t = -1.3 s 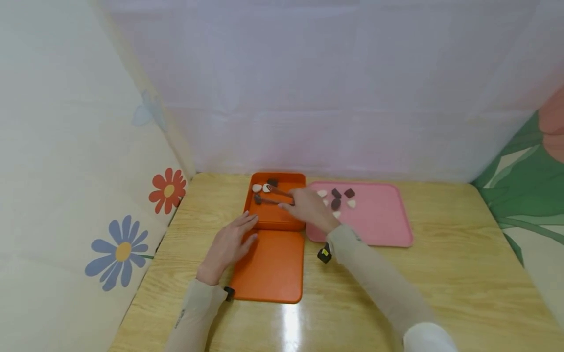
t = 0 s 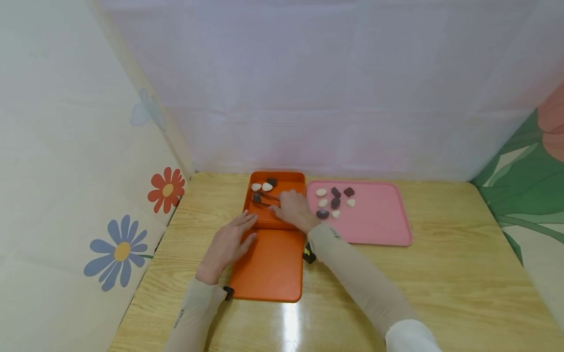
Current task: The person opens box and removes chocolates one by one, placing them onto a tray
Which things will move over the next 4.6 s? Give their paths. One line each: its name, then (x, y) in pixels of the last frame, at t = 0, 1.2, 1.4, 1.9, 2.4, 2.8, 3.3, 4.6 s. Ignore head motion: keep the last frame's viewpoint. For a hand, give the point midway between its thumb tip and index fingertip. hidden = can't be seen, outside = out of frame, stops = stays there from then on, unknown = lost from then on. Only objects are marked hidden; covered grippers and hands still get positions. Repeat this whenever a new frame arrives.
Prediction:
brown tongs: (271, 201) (274, 201) (274, 200) (278, 197) (281, 197) (292, 198) (302, 201) (334, 212)
dark oval chocolate: (256, 197) (262, 196) (264, 196) (267, 191) (271, 191) (281, 191) (292, 194) (323, 202)
right hand: (264, 209) (269, 209) (270, 209) (274, 204) (276, 202) (286, 201) (299, 210) (326, 214)

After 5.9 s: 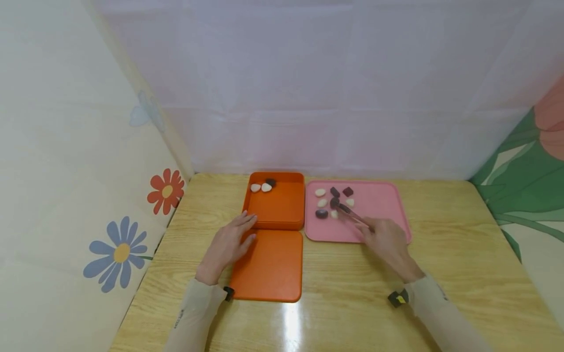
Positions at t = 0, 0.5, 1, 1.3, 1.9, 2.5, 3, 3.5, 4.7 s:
brown tongs: (354, 217) (360, 220) (363, 222) (362, 221) (363, 220) (358, 213) (349, 209) (346, 207) (319, 188)
right hand: (348, 223) (354, 228) (357, 231) (357, 231) (356, 228) (350, 219) (342, 215) (338, 213) (310, 194)

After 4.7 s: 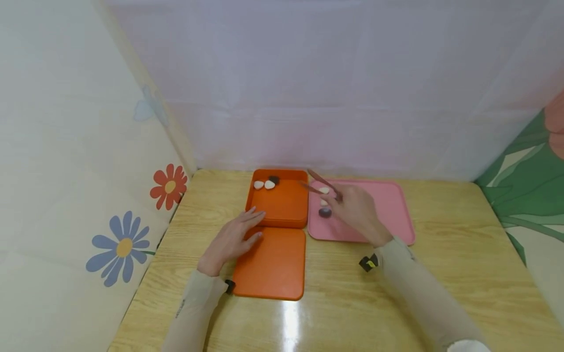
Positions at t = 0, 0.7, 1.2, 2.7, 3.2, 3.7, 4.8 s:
brown tongs: (323, 187) (303, 179) (295, 180) (282, 191) stops
right hand: (314, 193) (296, 183) (289, 187) (278, 201) stops

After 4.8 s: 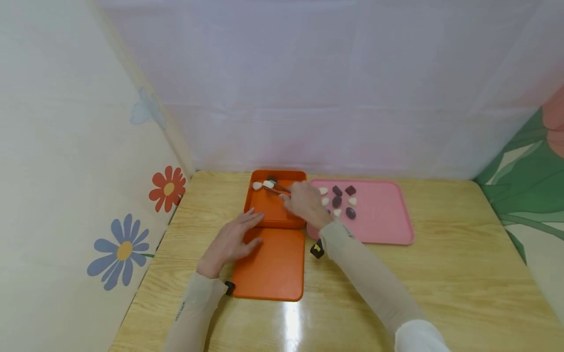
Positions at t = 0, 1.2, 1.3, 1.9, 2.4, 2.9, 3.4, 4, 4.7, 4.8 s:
brown tongs: (281, 191) (295, 194) (296, 194) (306, 200) (319, 206) (335, 208) (353, 207) (367, 205) stops
white heart-shaped chocolate: (269, 184) (282, 186) (282, 186) (291, 190) (303, 195) (321, 197) (339, 195) (356, 193) stops
right hand: (276, 201) (292, 203) (292, 204) (301, 206) (311, 209) (327, 210) (345, 212) (361, 212) (365, 210) (366, 209)

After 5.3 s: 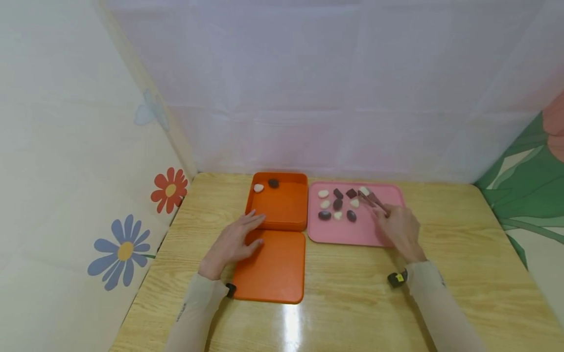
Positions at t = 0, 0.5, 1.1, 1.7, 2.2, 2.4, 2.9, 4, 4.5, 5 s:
brown tongs: (375, 202) (377, 203) (374, 198) (352, 194) (331, 193) (324, 192) (310, 188) (294, 181) (289, 181) (286, 183)
right hand: (367, 210) (371, 210) (367, 205) (343, 201) (323, 198) (316, 196) (302, 192) (291, 193) (287, 194) (283, 194)

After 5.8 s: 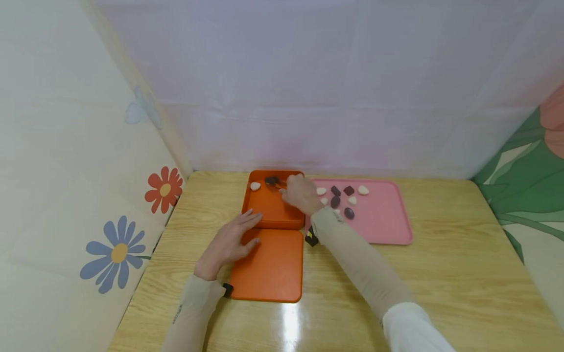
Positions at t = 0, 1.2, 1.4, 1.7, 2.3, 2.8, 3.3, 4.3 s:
brown tongs: (279, 185) (284, 184) (285, 184) (286, 184) (289, 187) (303, 190) (311, 196) (325, 205)
dark square chocolate: (271, 181) (276, 179) (277, 179) (278, 179) (278, 181) (291, 182) (299, 187) (313, 194)
right hand: (276, 195) (279, 195) (281, 195) (282, 195) (284, 196) (297, 201) (305, 209) (318, 211)

